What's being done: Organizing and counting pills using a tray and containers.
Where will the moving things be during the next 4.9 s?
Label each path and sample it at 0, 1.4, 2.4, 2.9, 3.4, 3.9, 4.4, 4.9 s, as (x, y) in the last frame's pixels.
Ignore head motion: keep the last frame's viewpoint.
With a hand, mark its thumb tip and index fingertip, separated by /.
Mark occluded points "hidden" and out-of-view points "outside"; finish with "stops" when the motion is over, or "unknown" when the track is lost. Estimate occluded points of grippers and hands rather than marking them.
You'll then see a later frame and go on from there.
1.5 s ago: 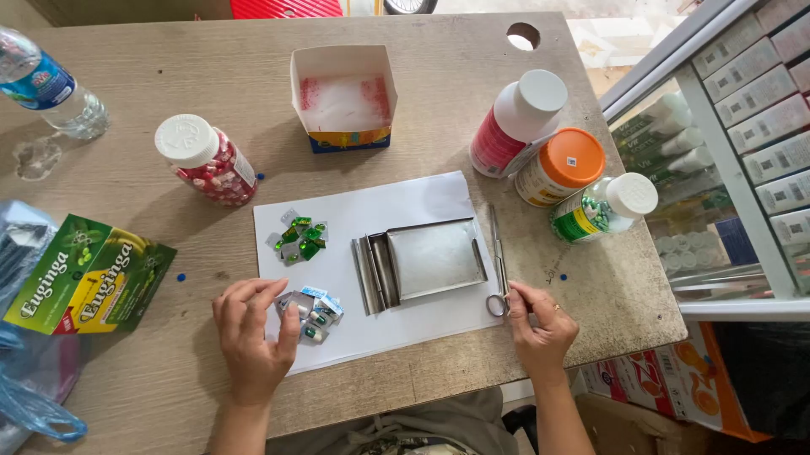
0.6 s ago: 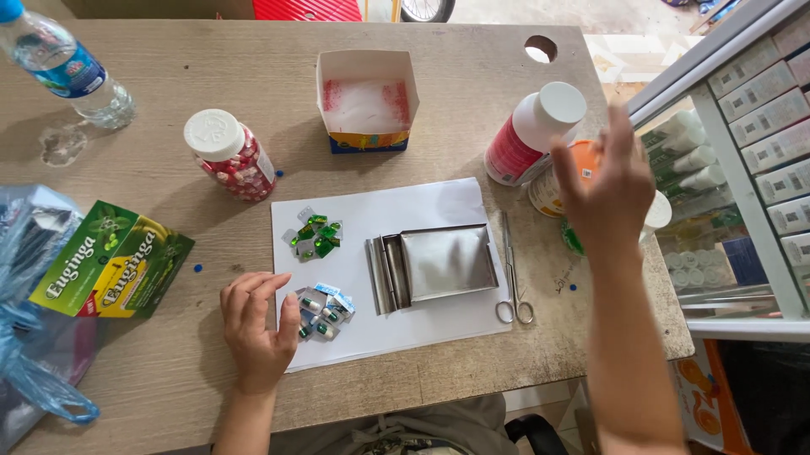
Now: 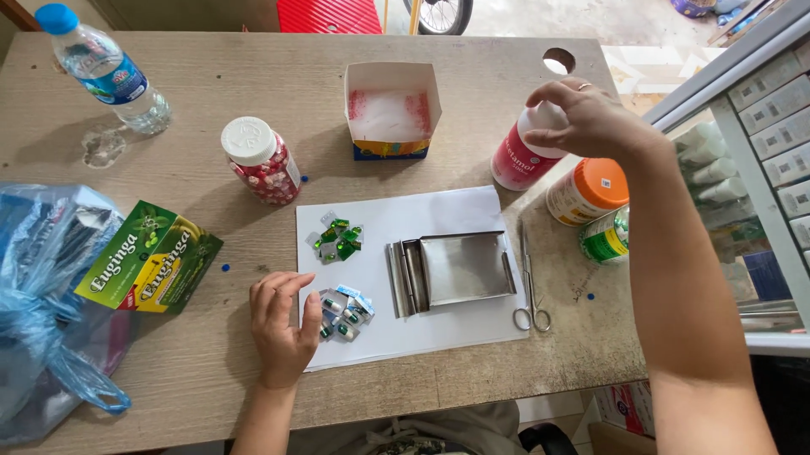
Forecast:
white bottle with pink label: (533, 144) (502, 115) (513, 112) stops
white Dexlacyl jar with yellow label: (573, 201) (573, 201) (573, 201) (589, 192) (549, 240) (449, 379) (468, 388) (478, 345)
orange jar lid: (604, 182) (604, 182) (604, 182) (598, 164) (576, 204) (482, 352) (497, 352) (479, 288)
left hand: (314, 293)/(311, 279) (284, 281)/(286, 271) (267, 277)/(272, 268) (266, 279)/(271, 270) (264, 286)/(264, 273) (466, 383)/(406, 306) (486, 393)/(436, 307) (420, 328)/(440, 294)
right hand: (531, 141)/(529, 109) (500, 71)/(518, 67) (561, 32)/(559, 13) (562, 196)/(582, 144) (534, 199)/(532, 182) (438, 373)/(438, 283) (456, 350)/(457, 292) (526, 313)/(491, 255)

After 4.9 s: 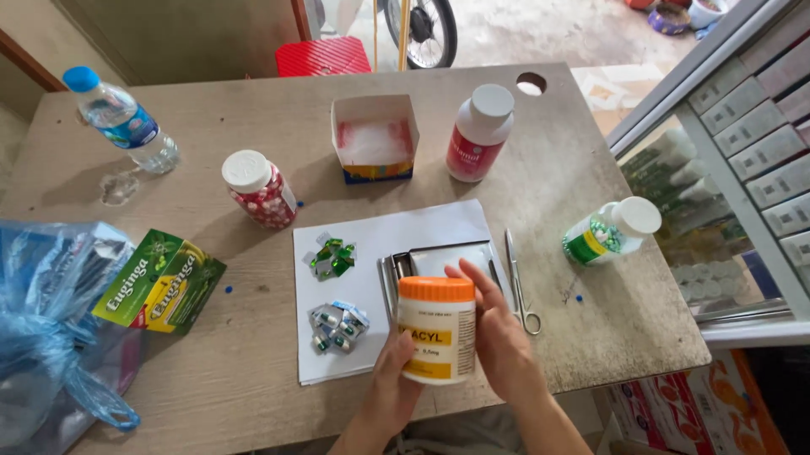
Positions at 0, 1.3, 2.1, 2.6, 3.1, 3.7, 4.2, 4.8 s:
white Dexlacyl jar with yellow label: (437, 337) (428, 349) (428, 350) (427, 354) (424, 354) (419, 369) (397, 399) (402, 383)
orange jar lid: (437, 288) (450, 312) (443, 305) (439, 311) (439, 312) (451, 339) (439, 386) (442, 380)
left hand: (402, 335)/(425, 305) (465, 389)/(406, 326) (420, 383)/(422, 329) (466, 403)/(398, 328) (453, 390)/(416, 377) (431, 418)/(419, 324) (396, 443)/(422, 357) (393, 415)/(419, 340)
right hand: (491, 313)/(464, 265) (476, 332)/(463, 279) (475, 320)/(446, 292) (485, 322)/(438, 288) (471, 331)/(431, 287) (478, 370)/(452, 310) (469, 430)/(444, 343) (471, 411)/(468, 353)

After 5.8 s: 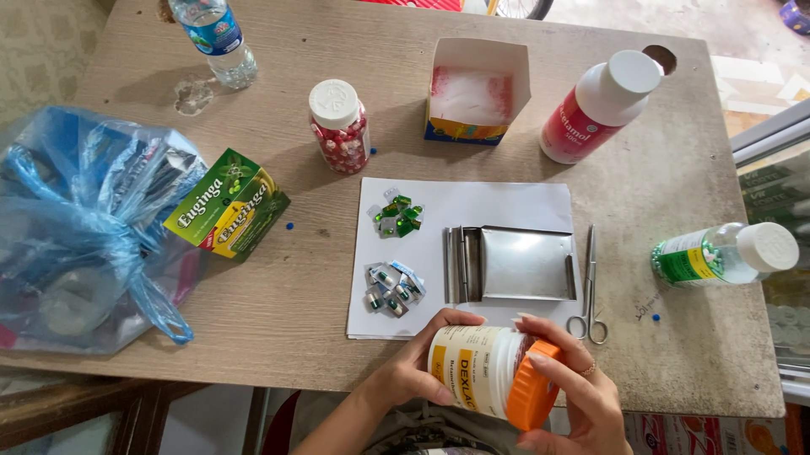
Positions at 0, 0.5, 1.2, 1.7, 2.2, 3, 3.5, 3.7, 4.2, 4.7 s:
white Dexlacyl jar with yellow label: (478, 369) (480, 366) (482, 373) (482, 360) (480, 361) (477, 354) (552, 345) (538, 337) (526, 327) (523, 324)
orange jar lid: (534, 385) (539, 386) (542, 394) (542, 400) (641, 324) (629, 289) stops
left hand: (439, 400)/(478, 322) (444, 400)/(475, 318) (441, 404)/(480, 324) (445, 391)/(474, 315) (440, 389)/(472, 317) (446, 387)/(462, 314) (541, 401)/(510, 306) (530, 397)/(503, 299) (524, 385)/(498, 298) (521, 379)/(494, 293)
right hand: (525, 437)/(534, 353) (518, 437)/(542, 358) outside/(540, 346) (537, 414)/(557, 356) (645, 335)/(675, 305) (564, 356)/(575, 328) (625, 406)/(640, 291) (681, 315)/(703, 294) (644, 301)/(696, 295) (638, 294)/(695, 290)

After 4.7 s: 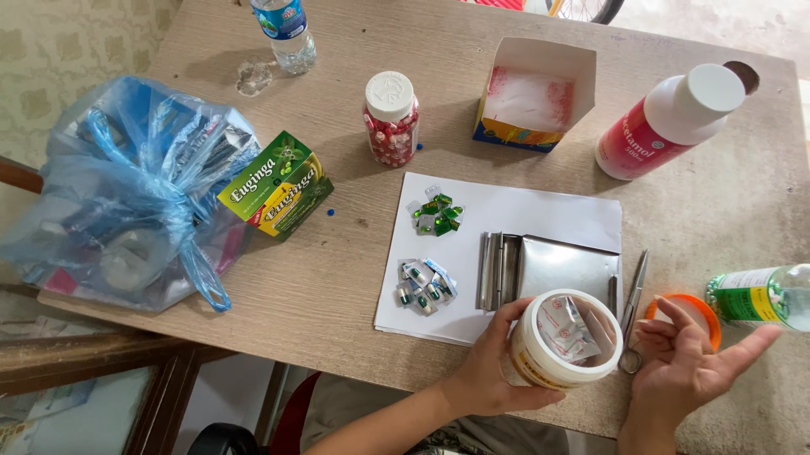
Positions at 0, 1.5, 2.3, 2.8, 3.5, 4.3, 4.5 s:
right hand: (697, 329)/(766, 333) (679, 321)/(760, 328) (679, 322)/(756, 325) (681, 322)/(765, 330) (683, 319)/(765, 319) (679, 318)/(758, 315) (679, 319)/(758, 314)

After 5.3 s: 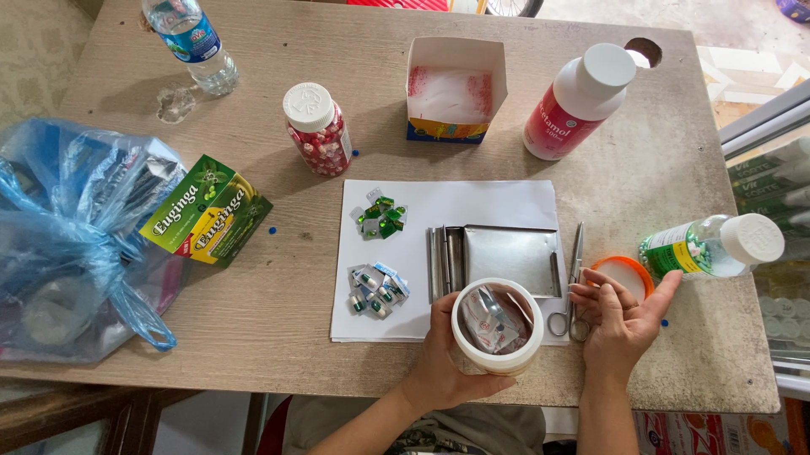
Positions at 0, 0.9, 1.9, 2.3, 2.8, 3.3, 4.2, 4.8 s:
white Dexlacyl jar with yellow label: (495, 329) (495, 327) (494, 325) (495, 324) (495, 324) (495, 323) (534, 295) (533, 268)
left hand: (508, 382)/(469, 295) (508, 380)/(469, 292) (506, 380)/(468, 292) (507, 380)/(468, 292) (507, 380)/(469, 292) (508, 378)/(466, 291) (504, 348)/(519, 311) (521, 334)/(515, 296)
right hand: (611, 285)/(680, 273) (608, 285)/(673, 267) (609, 286)/(667, 268) (610, 286)/(668, 269) (611, 284)/(668, 270) (598, 296)/(639, 260) (517, 315)/(546, 303) (518, 294)/(529, 288)

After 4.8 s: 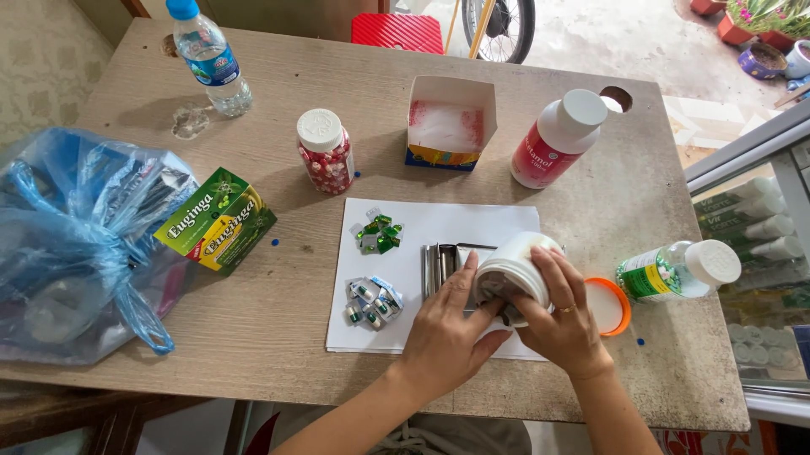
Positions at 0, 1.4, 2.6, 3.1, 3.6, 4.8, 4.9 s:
white Dexlacyl jar with yellow label: (518, 273) (545, 249) (540, 254) stops
left hand: (506, 333)/(502, 299) (501, 292)/(514, 275) (508, 301)/(505, 290) (505, 295)/(505, 283) (504, 293)/(509, 284) (505, 298)/(503, 296) (504, 299)/(502, 297)
right hand: (504, 298)/(514, 290) (532, 278)/(544, 273) (532, 280)/(528, 279) (528, 286)/(523, 280) (523, 282)/(530, 272) (532, 286)/(522, 273) (533, 287)/(522, 272)

